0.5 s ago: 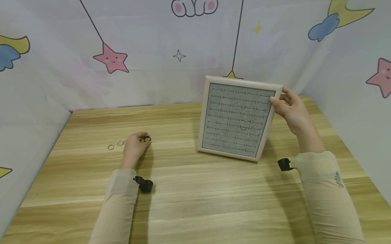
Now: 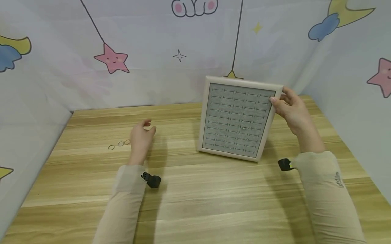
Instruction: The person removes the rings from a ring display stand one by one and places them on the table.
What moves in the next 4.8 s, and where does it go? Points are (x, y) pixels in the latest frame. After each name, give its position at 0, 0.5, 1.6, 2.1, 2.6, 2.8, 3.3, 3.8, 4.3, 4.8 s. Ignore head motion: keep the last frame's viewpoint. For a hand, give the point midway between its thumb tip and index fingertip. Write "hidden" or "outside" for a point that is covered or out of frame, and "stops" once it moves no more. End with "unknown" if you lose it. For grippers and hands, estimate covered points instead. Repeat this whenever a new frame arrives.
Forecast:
silver ring: (244, 128) (244, 128) (244, 129) hidden hidden hidden (222, 131) (180, 125) (136, 131) (111, 141)
left hand: (151, 123) (185, 107) (240, 129) (242, 130) (241, 133) (240, 134) (221, 131) (180, 125) (136, 129) (110, 139)

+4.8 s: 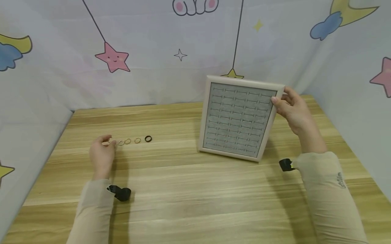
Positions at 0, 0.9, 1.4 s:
silver ring: (112, 140) (103, 149) (102, 149)
left hand: (111, 138) (106, 145) (106, 146)

